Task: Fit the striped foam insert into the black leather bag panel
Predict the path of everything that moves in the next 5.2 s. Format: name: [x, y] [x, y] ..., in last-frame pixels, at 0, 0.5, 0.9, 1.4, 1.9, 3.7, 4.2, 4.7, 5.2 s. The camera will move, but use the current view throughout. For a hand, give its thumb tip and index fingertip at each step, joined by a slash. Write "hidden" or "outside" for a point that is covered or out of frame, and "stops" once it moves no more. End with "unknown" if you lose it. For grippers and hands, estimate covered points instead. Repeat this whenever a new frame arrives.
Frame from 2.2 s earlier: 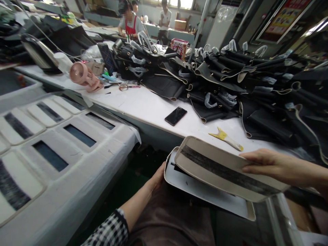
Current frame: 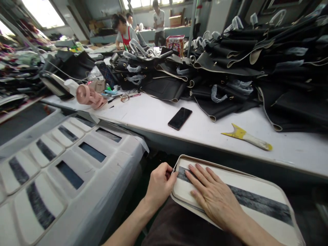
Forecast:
white foam insert with dark stripe: [236, 198] [239, 198] [244, 200] [244, 199] [238, 193] [227, 188] [229, 189] [224, 189] [221, 189]
black leather bag panel: [228, 210] [247, 210] [263, 215] [266, 208] [242, 185] hidden hidden [247, 207] [233, 203]
left hand: [178, 172]/[174, 176] [179, 174]/[177, 178] [182, 171]/[175, 173] [186, 173]/[176, 172] [183, 170]/[174, 170] [287, 236]/[291, 223] [288, 239]/[308, 232] [287, 241]/[300, 226] outside/[301, 230]

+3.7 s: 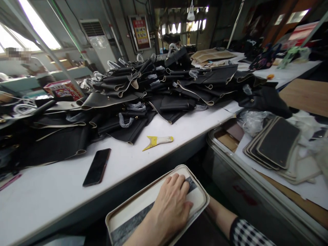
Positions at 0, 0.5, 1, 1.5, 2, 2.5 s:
left hand: [193, 204]/[191, 191] [193, 207]/[197, 188] [195, 207]/[195, 186] [198, 217]/[196, 189] [195, 215]/[195, 189] [195, 215]/[195, 190]

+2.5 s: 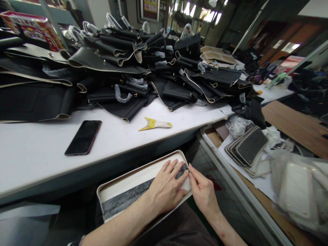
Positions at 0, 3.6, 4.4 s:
left hand: [187, 192]/[190, 172] [193, 194]/[193, 169] [175, 191]/[180, 187]

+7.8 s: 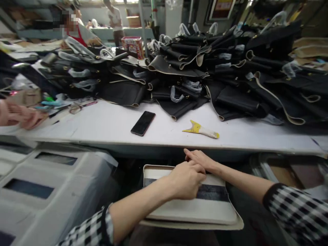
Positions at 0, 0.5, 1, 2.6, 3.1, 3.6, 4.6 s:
white foam insert with dark stripe: [192, 191] [185, 190] [181, 190] [172, 192] [182, 190] [183, 190] [181, 193]
black leather bag panel: [190, 184] [180, 186] [175, 186] [171, 194] [177, 188] [181, 198] [180, 212]
left hand: [199, 182]/[205, 178] [152, 159]/[153, 163] unknown
right hand: [183, 150]/[186, 164] [178, 154]/[183, 164] [168, 154]/[175, 166] [151, 167]/[149, 163] [192, 171]/[186, 165] [165, 168]/[162, 160] [213, 232]/[211, 227]

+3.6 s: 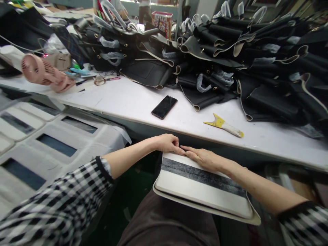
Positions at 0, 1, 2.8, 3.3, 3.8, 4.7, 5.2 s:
black leather bag panel: [200, 184] [200, 196] [208, 192] [205, 198] [197, 192] [204, 198] [203, 202]
left hand: [185, 154]/[176, 150] [205, 217]/[201, 210] [232, 205]/[228, 207] [233, 209]/[228, 210] [233, 209]/[227, 209] [219, 212]/[221, 211] [215, 202]/[212, 204]
right hand: [186, 153]/[181, 147] [231, 223]/[231, 217] unknown

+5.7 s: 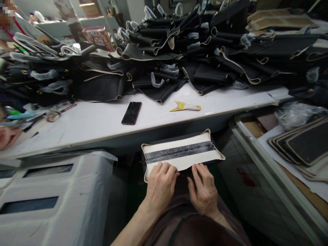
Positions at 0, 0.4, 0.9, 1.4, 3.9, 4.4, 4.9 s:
white foam insert with dark stripe: [180, 152] [179, 151] [177, 152] [177, 151] [188, 153] stops
black leather bag panel: [183, 172] [181, 170] [180, 171] [182, 168] [191, 171] [196, 168] [194, 167]
yellow notched scraper tool: [186, 107] [186, 107] [186, 107] [186, 107] [229, 167] [236, 174] [232, 172]
left hand: [176, 172]/[175, 175] [171, 170]/[171, 172] [153, 178]/[154, 179] [150, 174]/[150, 167] [239, 160]/[227, 158] [220, 155]/[227, 157] [218, 152]/[228, 155]
right hand: [191, 178]/[194, 166] [179, 182]/[179, 170] [169, 185]/[166, 174] [165, 186]/[159, 176] [220, 159]/[220, 163] [230, 160]/[230, 170] [224, 155]/[224, 167]

